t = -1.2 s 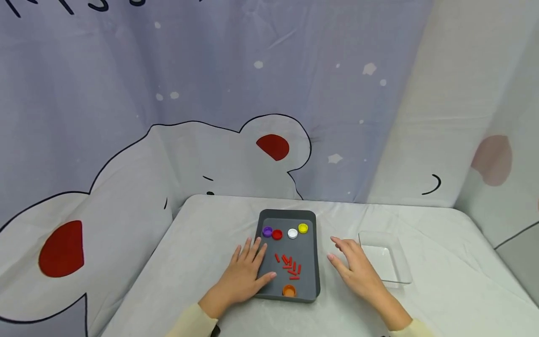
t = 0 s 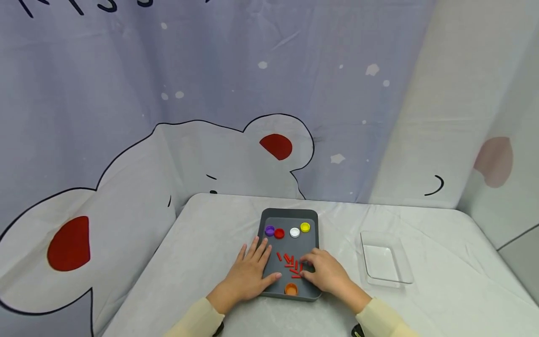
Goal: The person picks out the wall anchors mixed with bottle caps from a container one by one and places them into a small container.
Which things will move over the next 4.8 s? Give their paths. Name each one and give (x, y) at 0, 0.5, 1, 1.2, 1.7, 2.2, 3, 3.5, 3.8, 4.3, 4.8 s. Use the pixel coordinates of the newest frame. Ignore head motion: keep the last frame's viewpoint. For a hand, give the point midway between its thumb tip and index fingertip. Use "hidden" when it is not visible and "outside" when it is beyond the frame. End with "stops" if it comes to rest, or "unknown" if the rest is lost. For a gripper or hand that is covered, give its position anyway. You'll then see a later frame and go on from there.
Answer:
red plastic wall anchor: (302, 268) (302, 268) (301, 267) (301, 267) (303, 266) (306, 259) (343, 244) (374, 246) (382, 246) (381, 248) (380, 250)
right hand: (297, 266) (297, 266) (298, 266) (299, 266) (301, 266) (303, 260) (340, 246) (369, 246) (376, 246) (368, 244) (344, 247)

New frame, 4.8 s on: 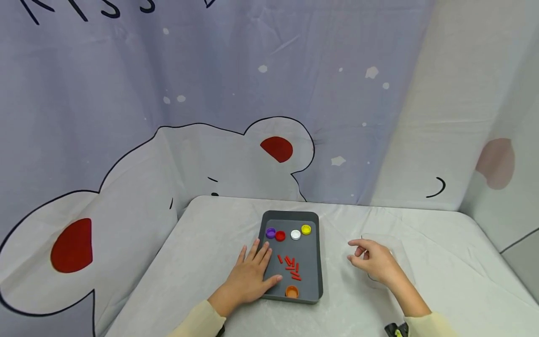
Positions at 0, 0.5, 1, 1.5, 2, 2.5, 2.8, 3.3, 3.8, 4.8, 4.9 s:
red plastic wall anchor: (297, 268) (297, 268) (297, 268) (297, 268) (297, 268) (297, 267) (297, 265) (298, 265) (306, 253) (354, 245) (358, 245)
right hand: (345, 249) (326, 250) (305, 256) (297, 262) (295, 266) (295, 267) (294, 267) (296, 267) (302, 254) (349, 246) (354, 246)

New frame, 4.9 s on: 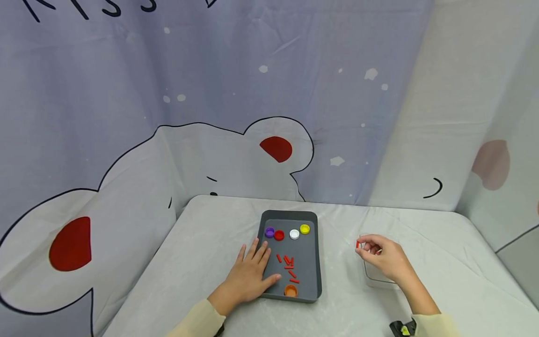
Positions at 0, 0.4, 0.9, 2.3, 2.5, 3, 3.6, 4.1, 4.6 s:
red plastic wall anchor: (357, 244) (374, 247) (385, 249) hidden hidden (380, 257) stops
right hand: (353, 245) (367, 247) (379, 248) (338, 247) (332, 249) (319, 253) (303, 259) (292, 273) (291, 279)

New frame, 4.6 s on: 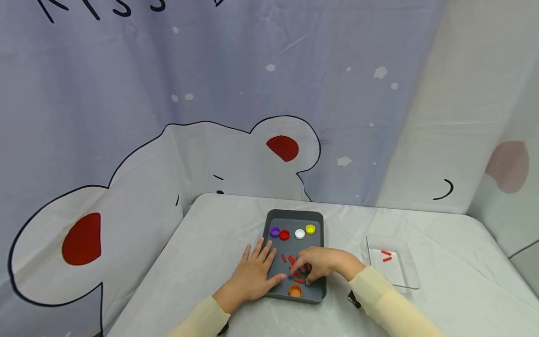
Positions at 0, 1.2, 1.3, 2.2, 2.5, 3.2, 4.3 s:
red plastic wall anchor: (299, 281) (299, 281) (298, 281) (301, 280) (300, 281) (303, 258) (354, 250)
right hand: (296, 278) (295, 280) (295, 281) (297, 280) (297, 280) (299, 259) (350, 250)

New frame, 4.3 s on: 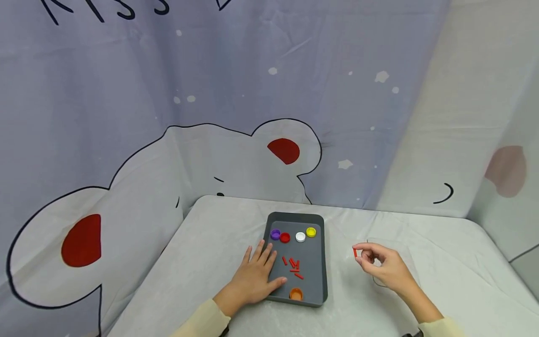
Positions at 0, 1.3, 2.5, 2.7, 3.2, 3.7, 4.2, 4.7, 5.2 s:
red plastic wall anchor: (355, 253) (400, 255) (398, 278) stops
right hand: (351, 253) (396, 255) (380, 252) (365, 252) (337, 254) (308, 263) (298, 278) stops

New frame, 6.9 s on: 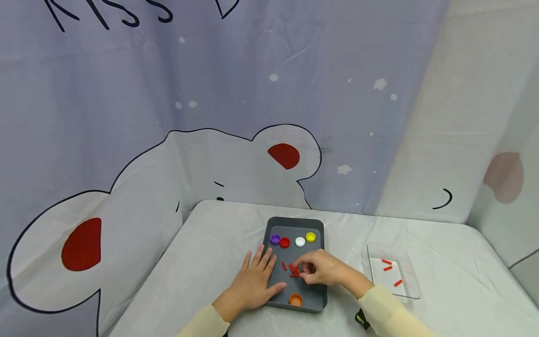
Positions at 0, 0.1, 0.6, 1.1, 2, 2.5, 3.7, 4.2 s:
red plastic wall anchor: (298, 271) (299, 269) (313, 259) (340, 253) (391, 255) (394, 256) hidden hidden
right hand: (296, 271) (296, 268) (310, 260) (336, 253) (384, 254) (388, 255) (336, 254) (312, 257)

